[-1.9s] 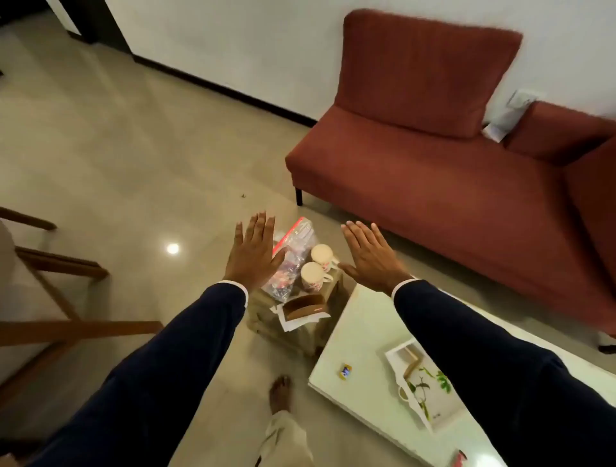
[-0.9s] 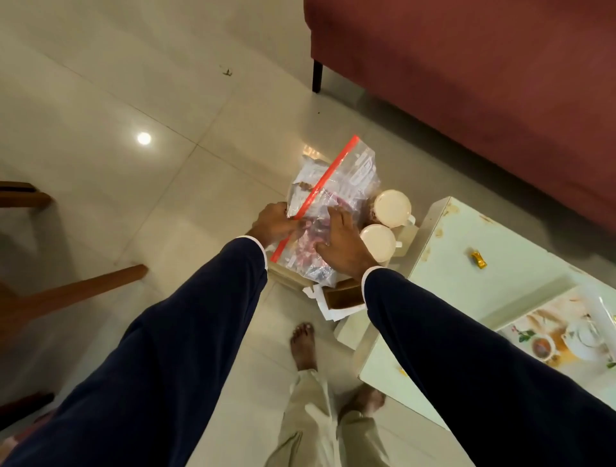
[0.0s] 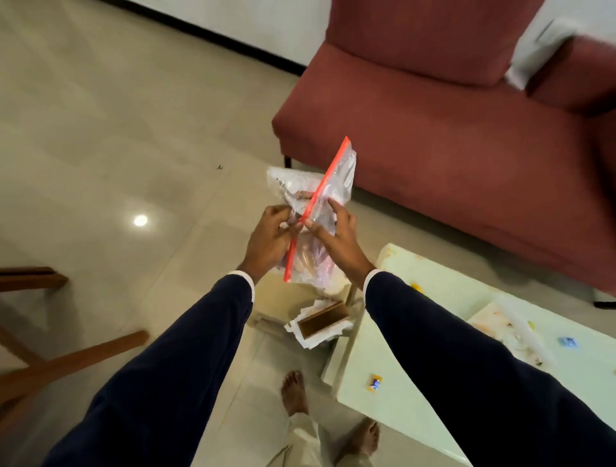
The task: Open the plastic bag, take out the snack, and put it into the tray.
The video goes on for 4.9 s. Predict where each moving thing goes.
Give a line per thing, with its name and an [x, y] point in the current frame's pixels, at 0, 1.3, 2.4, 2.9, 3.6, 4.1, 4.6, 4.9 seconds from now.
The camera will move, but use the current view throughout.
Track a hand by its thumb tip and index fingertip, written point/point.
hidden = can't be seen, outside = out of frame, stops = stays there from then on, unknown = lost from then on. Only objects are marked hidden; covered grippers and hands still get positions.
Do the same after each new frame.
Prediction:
clear plastic bag with red zip: [315, 212] outside outside outside outside outside outside outside
left hand: [302, 223]/[298, 221] outside outside outside outside outside outside outside
right hand: [306, 222]/[327, 199] outside outside outside outside outside outside outside

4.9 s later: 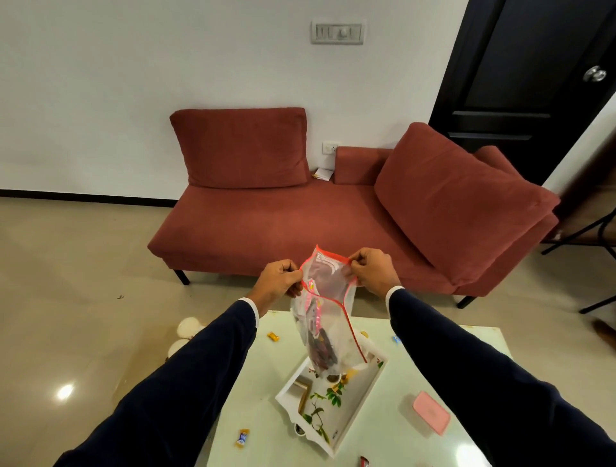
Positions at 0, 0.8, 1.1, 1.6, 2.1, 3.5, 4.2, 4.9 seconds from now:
clear plastic bag with red zip: [326, 313] [333, 316] [321, 314] [330, 291] [317, 250] [322, 277] [345, 295] [326, 310]
pink snack packet: hidden hidden hidden hidden hidden [284, 267] [333, 272] [340, 260]
maroon and yellow aloo bhujia packet: [322, 349] [336, 348] [307, 356] [324, 327] [304, 316] [304, 335] [317, 349] [308, 378]
black salted peanuts packet: hidden hidden hidden hidden hidden hidden [344, 348] [327, 382]
left hand: [298, 278]/[297, 282] [296, 278]/[297, 278] [285, 265]/[296, 262] [285, 237]/[288, 227] [258, 284]/[281, 286] [285, 294]/[302, 301] [296, 300]/[312, 310] [290, 331]/[304, 335]
right hand: [357, 266]/[348, 268] [373, 273]/[359, 268] [383, 291]/[371, 284] [325, 272]/[320, 277] [343, 203]/[331, 211] [357, 263]/[356, 270] [364, 260]/[355, 260] [330, 230]/[335, 242]

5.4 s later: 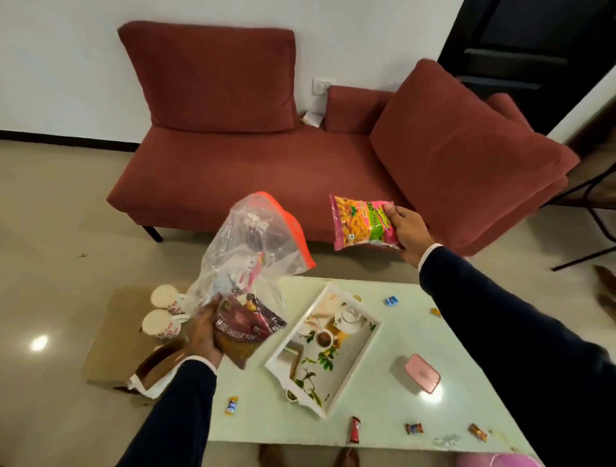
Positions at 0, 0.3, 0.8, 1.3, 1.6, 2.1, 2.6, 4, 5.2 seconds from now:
clear plastic bag with red zip: [250, 274] [268, 284] [270, 298] [281, 300] [290, 303] [317, 307] [320, 319] [302, 310] [319, 333]
pink snack packet: [364, 223] [344, 279] [330, 291] [330, 289] stops
pink snack packet: [241, 274] [260, 282] [269, 305] [279, 303] [287, 303] [303, 304] [317, 302] [350, 302] [350, 302]
maroon and yellow aloo bhujia packet: [241, 329] [252, 335] [259, 355] [267, 353] [274, 352] [292, 351] [290, 351] [285, 345] [291, 363]
black salted peanuts packet: [267, 316] [274, 324] [276, 349] [284, 347] [290, 347] [311, 352] [308, 355] [302, 343] [313, 367]
left hand: [225, 296]/[228, 298] [243, 299]/[245, 303] [242, 325]/[256, 320] [256, 319]/[261, 319] [266, 317]/[268, 318] [291, 317]/[287, 311] [288, 316]/[287, 311] [275, 311]/[269, 307] [268, 320]/[284, 326]
right hand: [383, 208]/[376, 217] [363, 264]/[363, 269] [341, 279]/[341, 281] [336, 297]/[340, 280] [337, 283]/[346, 268] [334, 298]/[328, 284] [344, 305]/[335, 293] [350, 296]/[344, 294] [343, 322]/[337, 325]

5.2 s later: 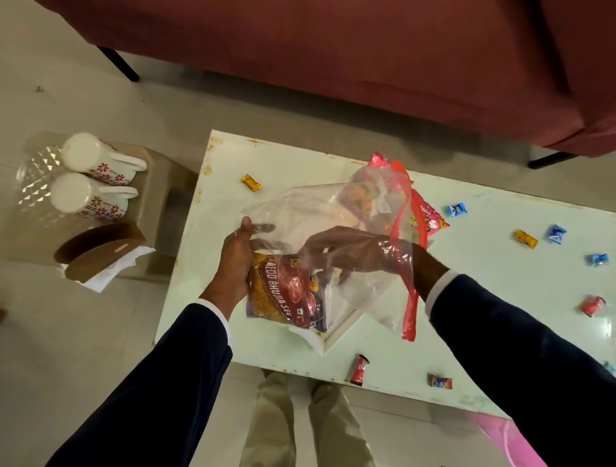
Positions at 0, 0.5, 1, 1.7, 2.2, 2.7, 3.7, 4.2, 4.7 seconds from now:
clear plastic bag with red zip: [332, 250] [340, 248] [353, 243] [232, 196] [235, 190] [268, 194] [335, 235] [328, 235] [321, 222]
maroon and yellow aloo bhujia packet: [279, 289] [301, 246] [327, 195] [393, 193] [354, 206] [359, 208] stops
black salted peanuts packet: [314, 300] [293, 294] [309, 285] [234, 232] [236, 226] [258, 236] [285, 245] [293, 235] [345, 195]
left hand: [249, 217]/[275, 231] [276, 226]/[280, 222] [293, 268]/[300, 250] [218, 244]/[214, 218] [224, 232]/[201, 206] [239, 244]/[225, 201] [262, 239]/[265, 221] [262, 232]/[274, 217] [239, 218]/[251, 207]

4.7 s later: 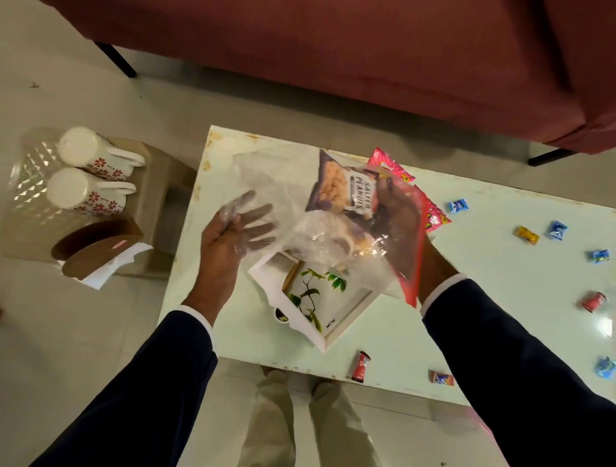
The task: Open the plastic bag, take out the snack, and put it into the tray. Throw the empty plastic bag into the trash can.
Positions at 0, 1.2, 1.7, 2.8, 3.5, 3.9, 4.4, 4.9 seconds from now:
clear plastic bag with red zip: [322, 217] [258, 193] [280, 180] [286, 260] [497, 394] outside outside outside
black salted peanuts packet: [346, 190] [377, 247] [389, 241] stops
left hand: [239, 213]/[251, 201] [216, 212]/[222, 197] [211, 213]/[221, 187] [293, 235]/[286, 222] [524, 423]/[524, 354] outside outside outside
right hand: [383, 201]/[369, 198] [385, 250]/[377, 234] [379, 202]/[351, 214] [297, 279]/[343, 214] [515, 397]/[475, 360] outside outside outside

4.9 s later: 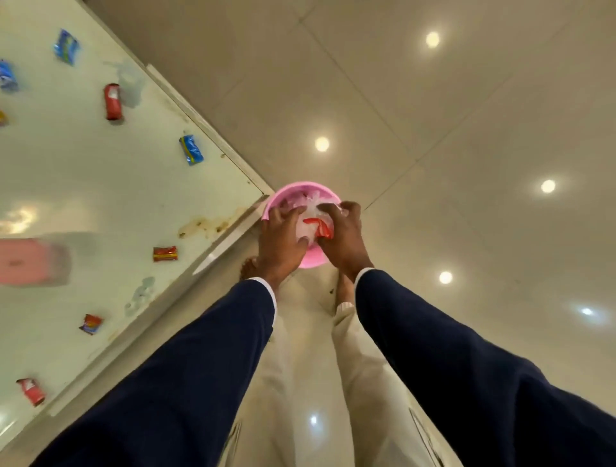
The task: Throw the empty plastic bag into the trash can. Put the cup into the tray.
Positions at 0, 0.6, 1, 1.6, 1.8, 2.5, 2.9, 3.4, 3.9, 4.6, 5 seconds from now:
clear plastic bag with red zip: [314, 222] [303, 220] [304, 231] [304, 231] [304, 231] [304, 231] [304, 231] hidden hidden hidden hidden
left hand: [305, 236]/[301, 202] [308, 243]/[304, 222] [293, 244]/[289, 214] [294, 256]/[271, 207] [264, 265]/[219, 207] outside unknown
right hand: [317, 237]/[320, 209] [320, 247]/[308, 210] [320, 237]/[307, 206] [313, 244]/[305, 188] [287, 259]/[261, 182] outside unknown

